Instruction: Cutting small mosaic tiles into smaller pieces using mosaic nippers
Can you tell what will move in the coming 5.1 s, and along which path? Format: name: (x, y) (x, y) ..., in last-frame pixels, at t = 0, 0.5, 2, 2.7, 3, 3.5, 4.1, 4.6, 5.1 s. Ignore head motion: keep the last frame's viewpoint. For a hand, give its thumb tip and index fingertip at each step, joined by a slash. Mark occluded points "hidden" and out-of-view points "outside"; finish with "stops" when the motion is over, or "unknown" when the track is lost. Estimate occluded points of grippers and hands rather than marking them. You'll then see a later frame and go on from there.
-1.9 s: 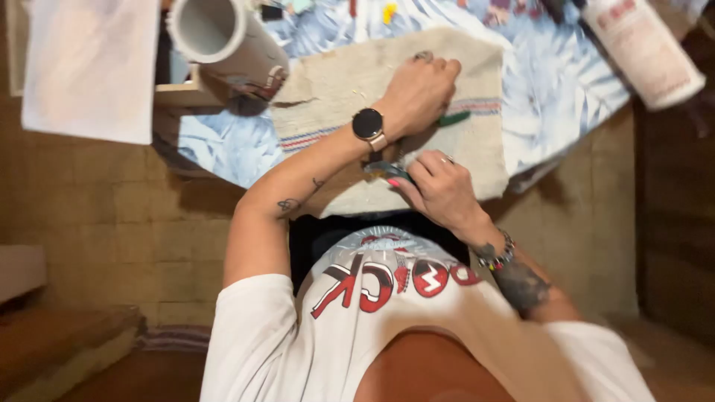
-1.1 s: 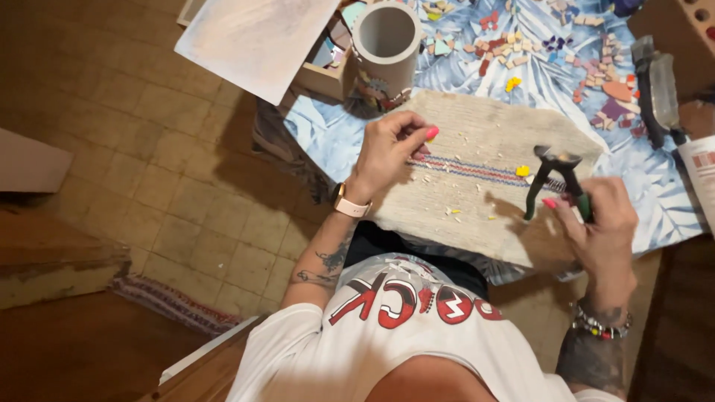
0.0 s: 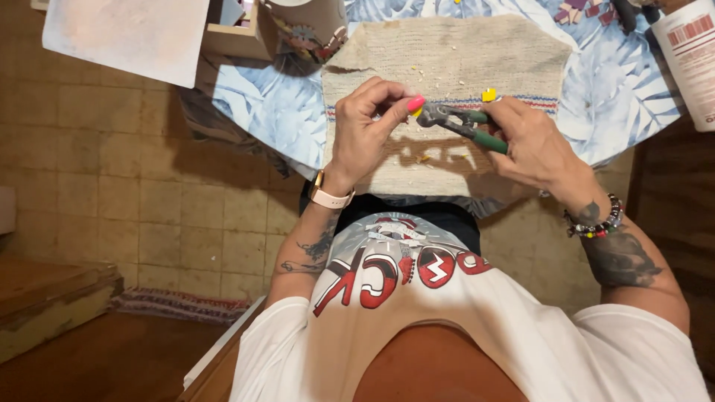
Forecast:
green-handled mosaic nippers: (460, 122) (459, 128) (454, 137) (455, 142) (459, 144) (461, 150) (458, 145) (453, 151) (457, 146)
small yellow tile piece: (417, 113) (414, 119) (416, 124) (416, 130) (421, 133) (419, 145) (414, 133) (402, 150) (404, 140)
left hand: (417, 98)/(413, 97) (402, 107)/(399, 115) (409, 121)/(404, 135) (410, 126)/(404, 139) (414, 129)/(412, 142) (418, 140)/(404, 146) (406, 133)/(413, 138) (398, 144)/(390, 148) (401, 135)/(397, 141)
right hand: (484, 145)/(478, 115) (489, 144)/(490, 134) (485, 159)/(492, 150) (481, 162)/(492, 156) (488, 161)/(495, 156) (487, 170)/(496, 153) (476, 174)/(471, 148) (482, 167)/(477, 151) (491, 165)/(481, 143)

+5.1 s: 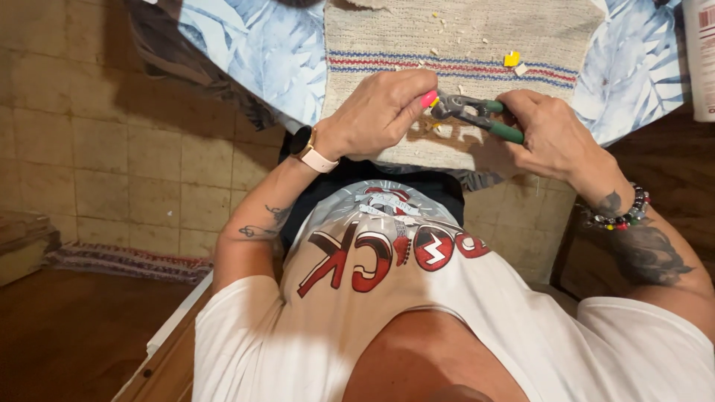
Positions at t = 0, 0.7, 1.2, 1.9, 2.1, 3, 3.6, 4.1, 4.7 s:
right hand: (510, 138)/(501, 112) (486, 142)/(501, 129) (491, 141)/(502, 128) (499, 135)/(492, 111) (509, 139)/(499, 106) (507, 135)/(502, 116) (504, 136)/(505, 124) (510, 139)/(501, 114) (506, 141)/(500, 119)

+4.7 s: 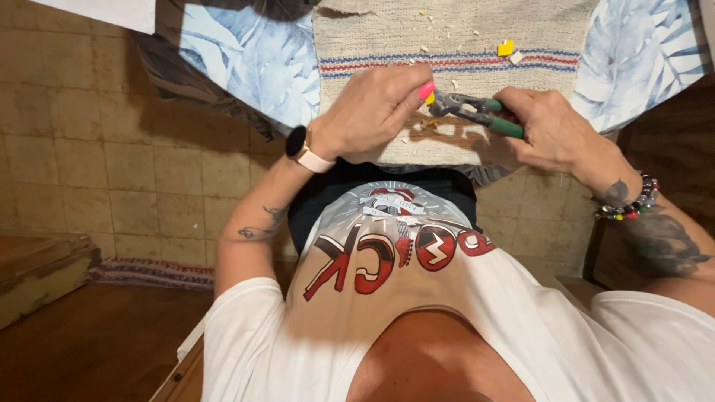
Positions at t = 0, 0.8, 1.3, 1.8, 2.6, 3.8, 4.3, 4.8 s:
green-handled mosaic nippers: (474, 111) (475, 113) (473, 115) (475, 112) (473, 112) (465, 112) (462, 113) (451, 107)
small yellow tile piece: (430, 98) (436, 104) (434, 113) (438, 108) (438, 105) (430, 108) (426, 109) (418, 96)
left hand: (426, 88)/(418, 96) (431, 102)/(424, 114) (436, 105)/(415, 112) (433, 105)/(426, 112) (432, 103)/(426, 112) (426, 105)/(421, 112) (422, 107)/(418, 116) (412, 94)/(410, 112)
right hand: (506, 133)/(497, 111) (502, 136)/(503, 118) (505, 140)/(505, 113) (493, 138)/(504, 116) (506, 142)/(515, 121) (505, 134)/(512, 121) (493, 126)/(504, 121) (457, 146)/(482, 82)

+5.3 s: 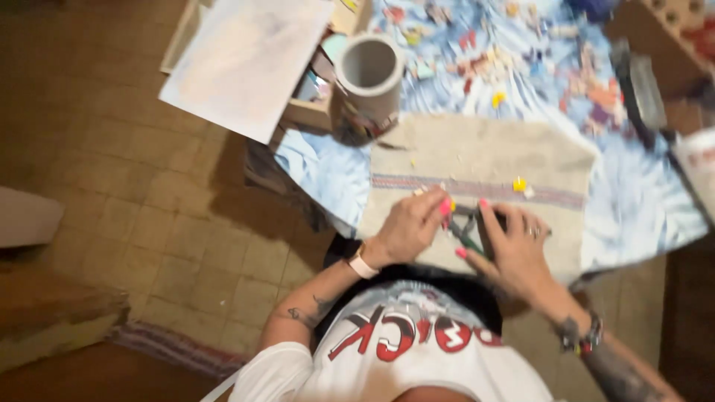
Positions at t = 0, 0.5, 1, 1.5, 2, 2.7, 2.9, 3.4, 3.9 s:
small yellow tile piece: (452, 207) (486, 142) (515, 85) (503, 94) (498, 94) (494, 88) stops
left hand: (447, 208)/(452, 206) (481, 167)/(489, 154) (473, 122)/(474, 123) (453, 123)/(454, 131) (453, 137)/(456, 136) (462, 137)/(459, 139) (464, 133)/(459, 136) stops
right hand: (463, 256)/(482, 203) (485, 186)/(490, 156) (516, 99)/(517, 94) (506, 111)/(513, 99) (508, 109)/(513, 104) (502, 105)/(503, 98) stops

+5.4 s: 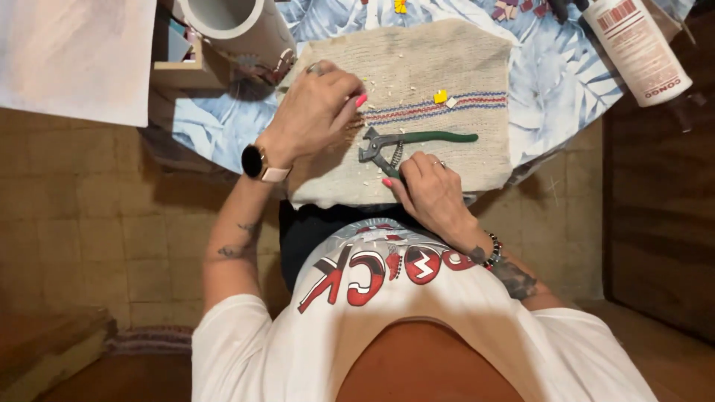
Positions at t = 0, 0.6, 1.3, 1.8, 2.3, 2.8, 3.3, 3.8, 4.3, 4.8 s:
green-handled mosaic nippers: (400, 151) (499, 102) (492, 106) (488, 103) (484, 113) (487, 106) (484, 106) (474, 99) (401, 145) (400, 147)
small yellow tile piece with white back: (451, 103) (451, 103) (451, 103) (451, 103) (451, 103) (425, 111) (397, 120) (366, 130) (354, 133) (357, 136)
left hand: (365, 99)/(356, 99) (334, 174)/(341, 151) (237, 180)/(243, 168) (183, 258)/(195, 250) (403, 116)/(406, 96) (449, 103)/(449, 98) (448, 102)/(452, 88) (355, 131)/(359, 115) (339, 135)/(343, 121) (343, 140)/(344, 130)
right hand: (386, 179)/(410, 177) (504, 124)/(520, 132) (495, 111)/(517, 128) (486, 117)/(505, 121) (487, 128)/(496, 128) (490, 120)/(502, 112) (487, 122)/(498, 110) (453, 128)/(455, 122) (418, 164)/(410, 137) (417, 168)/(409, 140)

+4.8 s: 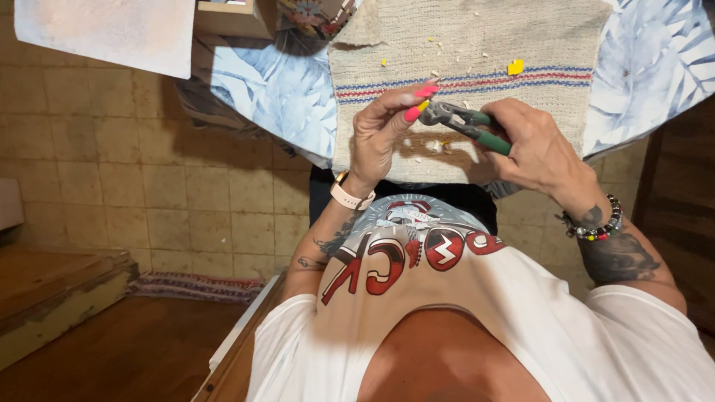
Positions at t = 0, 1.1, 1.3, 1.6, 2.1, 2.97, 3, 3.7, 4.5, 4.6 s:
small yellow tile piece with white back: (423, 106) (423, 113) (421, 114) (422, 113) (423, 111) hidden hidden (428, 114) (421, 132) (421, 132)
left hand: (416, 112)/(419, 100) (416, 110)/(412, 124) (417, 111)/(413, 120) (417, 110)/(413, 120) (419, 107)/(415, 117) (423, 124)/(401, 125) (424, 124)/(401, 125) (419, 115)/(423, 128) (421, 128)/(404, 138) (420, 128)/(402, 139)
right hand: (484, 148)/(479, 116) (496, 146)/(507, 132) (495, 148)/(504, 131) (496, 143)/(507, 135) (493, 133)/(504, 129) (486, 153)/(492, 120) (486, 154)/(495, 124) (494, 156)/(487, 126) (502, 152)/(499, 123) (502, 150)/(501, 127)

